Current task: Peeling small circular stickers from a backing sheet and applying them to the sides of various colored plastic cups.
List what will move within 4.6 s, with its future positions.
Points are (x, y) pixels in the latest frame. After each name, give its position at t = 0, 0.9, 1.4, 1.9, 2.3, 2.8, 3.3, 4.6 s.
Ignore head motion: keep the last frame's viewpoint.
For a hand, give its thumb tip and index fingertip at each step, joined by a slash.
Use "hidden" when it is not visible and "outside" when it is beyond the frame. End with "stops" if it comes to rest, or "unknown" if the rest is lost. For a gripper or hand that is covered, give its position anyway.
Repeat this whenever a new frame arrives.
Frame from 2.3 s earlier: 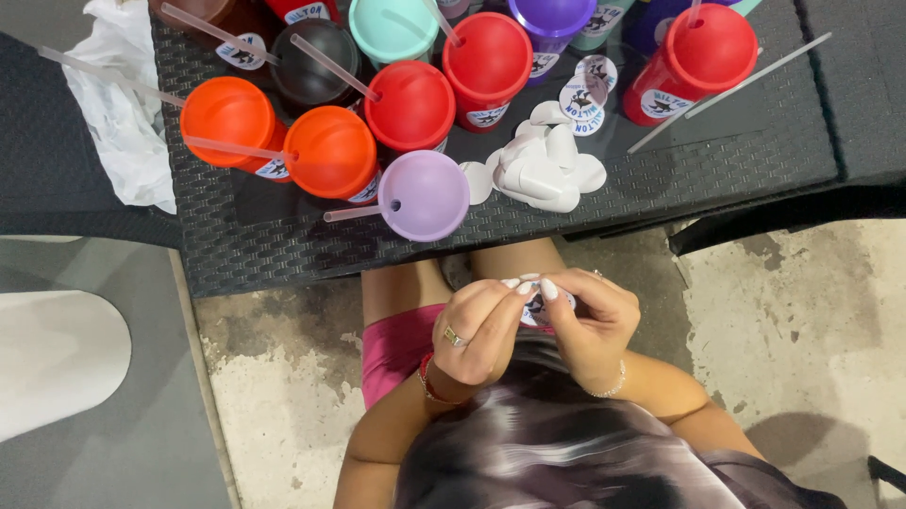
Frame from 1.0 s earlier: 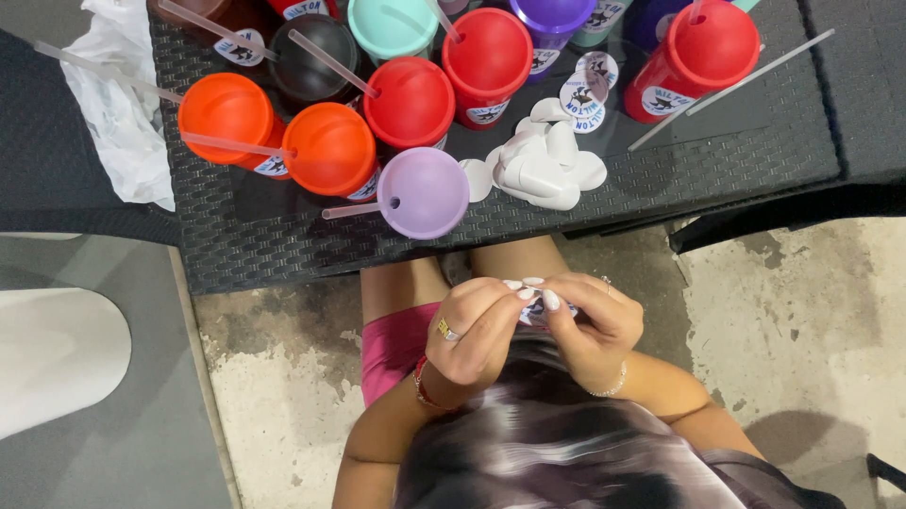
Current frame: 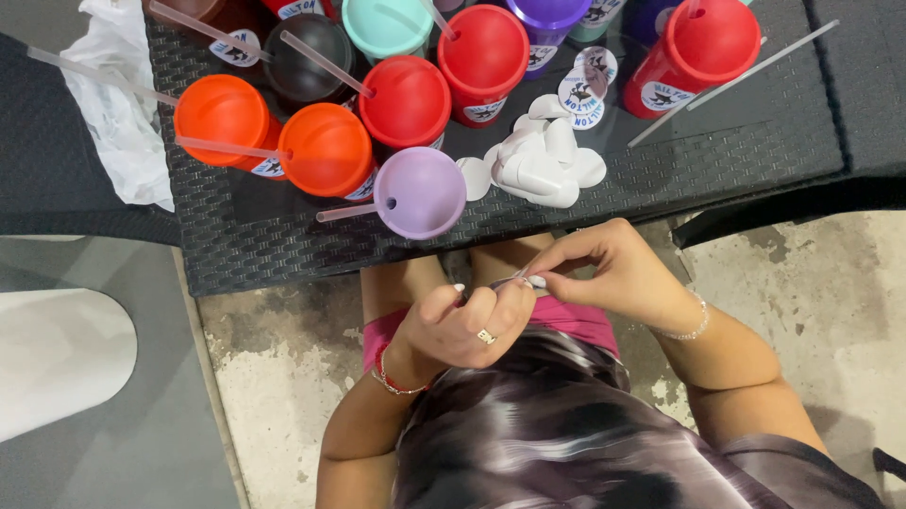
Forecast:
lavender cup with lid and straw: (419, 195) (419, 195) (419, 195) (419, 195) (427, 210) (446, 226) (452, 232) (468, 250)
round shark logo sticker: (510, 281) (531, 288) (525, 278) (497, 284) (508, 278) (473, 262) (476, 264) (481, 283)
white round sticker backing: (520, 277) (529, 273) (554, 149) stops
left hand: (520, 282)/(524, 290) (528, 270)/(524, 282) (499, 267)/(502, 273) (430, 270)/(393, 260) (461, 256)/(402, 186) (426, 244)/(417, 203) (434, 254)/(421, 206) (440, 256)/(450, 207)
right hand: (534, 282)/(526, 277) (539, 272)/(532, 270) (569, 139)/(562, 132) (514, 277)/(516, 279) (518, 272)/(523, 267) (477, 260)/(485, 258) (480, 258)/(492, 258) (493, 273)/(514, 182)

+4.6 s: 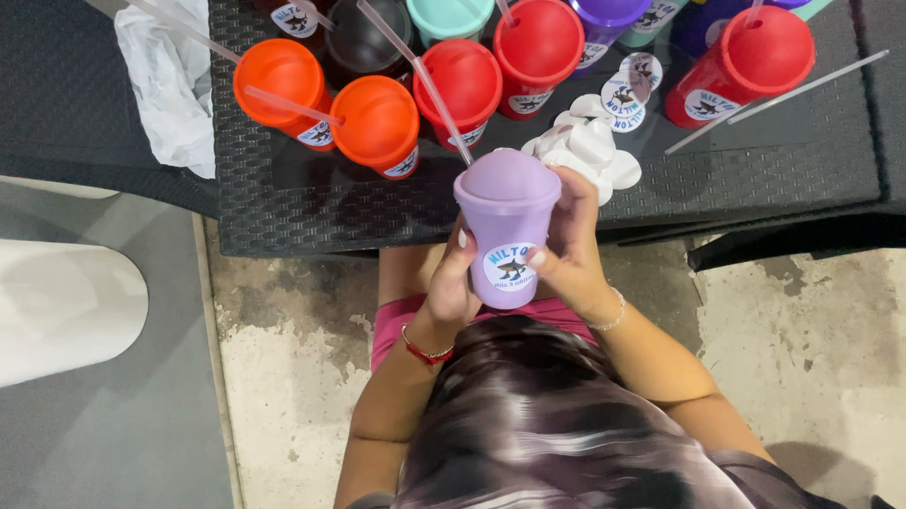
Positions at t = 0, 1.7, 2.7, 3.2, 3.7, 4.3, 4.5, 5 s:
lavender cup with lid and straw: (507, 226) outside outside stops
mint green cup with lid and straw: hidden outside outside outside outside (479, 244) (438, 197) (446, 182)
round shark logo sticker: (510, 266) outside outside outside outside outside hidden hidden
left hand: (480, 228)/(493, 183) (248, 188)/(222, 180) (282, 213)/(253, 211) (287, 192)/(247, 189) (224, 209)/(217, 206) (517, 284)/(481, 203) (484, 226)/(415, 190) (493, 224)/(414, 181)
right hand: (529, 251)/(558, 165) outside outside outside outside (629, 217)/(568, 150) (661, 147)/(657, 135) (615, 94)/(637, 73)

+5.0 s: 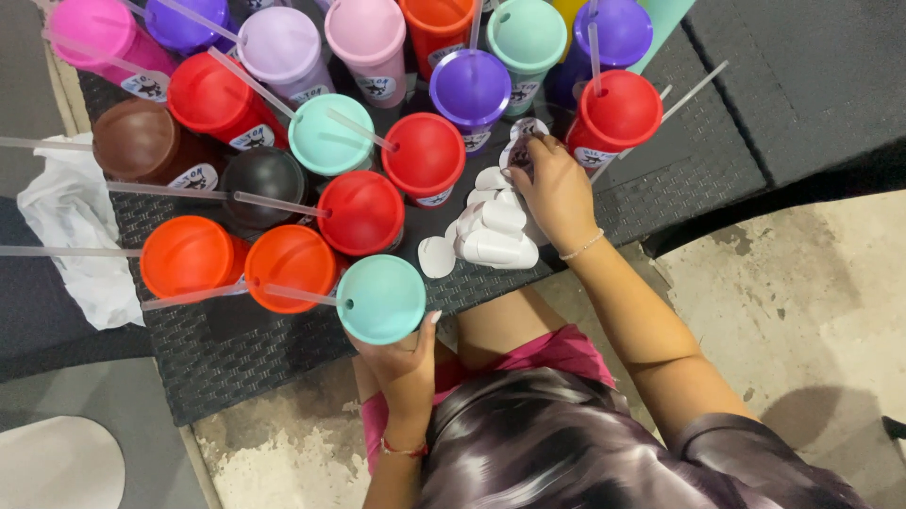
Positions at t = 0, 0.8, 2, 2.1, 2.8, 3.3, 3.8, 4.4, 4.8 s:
round shark logo sticker: hidden hidden (483, 306) (472, 349) (462, 396) (462, 391) (460, 392) (469, 396) (468, 403)
left hand: (440, 316)/(351, 305) (413, 330)/(368, 318) (443, 362)/(423, 332) (439, 353)/(447, 350) (441, 398)/(447, 395) (444, 383)/(442, 385) (443, 382)/(444, 385) (455, 394)/(457, 399) (456, 396)/(455, 401)
right hand: (513, 172)/(526, 149) (513, 176)/(517, 145) (484, 321)/(514, 307) (475, 361)/(483, 326) (472, 385)/(457, 374) (468, 378)/(451, 371) (466, 379)/(451, 372) (476, 361)/(472, 369) (474, 371)/(471, 381)

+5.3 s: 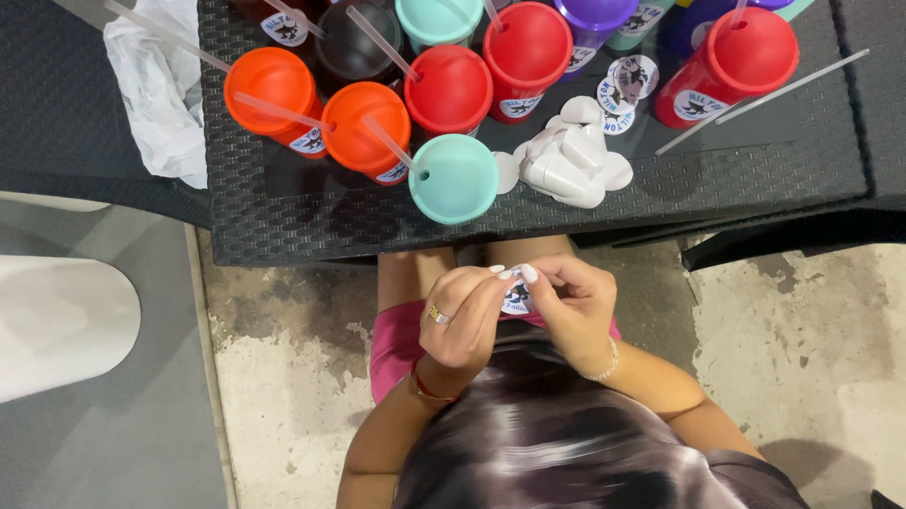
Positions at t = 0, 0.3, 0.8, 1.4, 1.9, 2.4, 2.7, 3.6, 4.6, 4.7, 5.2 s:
round shark logo sticker: (515, 291) (516, 291) (515, 282) (535, 286) (538, 286) (537, 283) (539, 282) (536, 284) (531, 294) (532, 295) (532, 302)
left hand: (513, 271)/(509, 276) (511, 266)/(509, 274) (486, 270)/(488, 265) (504, 282)/(512, 270) (508, 282)/(516, 270) (508, 276)/(513, 264) (511, 278)/(517, 265) (508, 270)/(517, 261) (526, 284)/(531, 277) (526, 290)/(533, 279) (521, 295)/(531, 284)
right hand: (526, 267)/(520, 276) (524, 266)/(519, 273) (515, 276)/(517, 266) (531, 283)/(535, 259) (533, 282)/(535, 257) (530, 280)/(534, 257) (533, 280)/(537, 255) (535, 279)/(538, 260) (537, 281)/(538, 281) (539, 283)/(540, 283) (544, 286)/(541, 287)

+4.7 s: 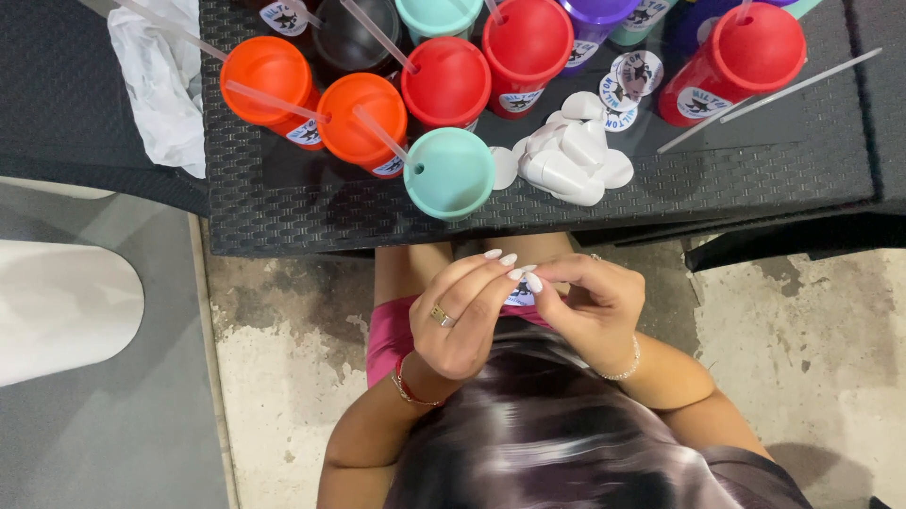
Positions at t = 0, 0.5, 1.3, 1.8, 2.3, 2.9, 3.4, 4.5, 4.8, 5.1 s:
round shark logo sticker: (521, 290) (521, 297) (530, 297) (529, 292) (529, 295) (524, 308) (531, 302) (529, 306) (527, 277) (515, 237)
white round sticker backing: hidden hidden hidden hidden hidden hidden hidden (535, 287) (542, 267) (591, 139)
left hand: (512, 285)/(521, 274) (507, 290)/(519, 279) (520, 281)/(520, 286) (523, 285)/(520, 282) (515, 274)/(521, 273) (522, 298)/(530, 299) (523, 289)/(534, 295) (523, 284)/(528, 288) (515, 295)/(516, 297) (486, 246)/(479, 243)
right hand: (530, 278)/(531, 278) (535, 281)/(532, 282) (541, 279)/(537, 275) (538, 281)/(537, 276) (553, 265)/(535, 281) (536, 283)/(527, 286) (536, 287)/(528, 282) (540, 286)/(530, 287) (547, 264)/(536, 265) (608, 148)/(602, 142)

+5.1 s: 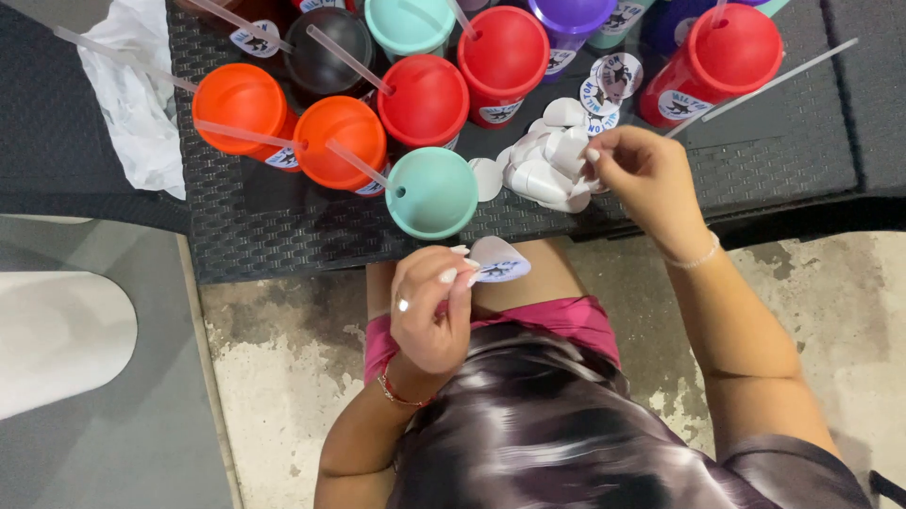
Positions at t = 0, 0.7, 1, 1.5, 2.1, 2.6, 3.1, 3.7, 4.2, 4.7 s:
mint green cup with lid and straw: (432, 194) (432, 194) (432, 194) (436, 192) (461, 224) (463, 227) (490, 241) (480, 243) (472, 241) (478, 247)
round shark logo sticker: (497, 262) (521, 261) (509, 251) (510, 277) (479, 268) (479, 271) (506, 279) (492, 278) (476, 279) (487, 286)
left hand: (468, 272)/(461, 271) (497, 274)/(497, 290) (477, 252)/(428, 236) (470, 244)/(392, 186) (447, 250)/(421, 199) (452, 257)/(421, 203) (466, 259)/(448, 203) (442, 253)/(447, 200) (424, 245)/(443, 198) (439, 260)/(439, 206)
right hand: (588, 158)/(582, 152) (576, 147)/(572, 151) (565, 209)/(557, 197) (518, 275)/(523, 271) (489, 263)/(496, 262) (488, 266)/(501, 264) (493, 261)/(524, 184) (471, 267)/(511, 175) (490, 291)/(509, 177) (476, 305)/(518, 177)

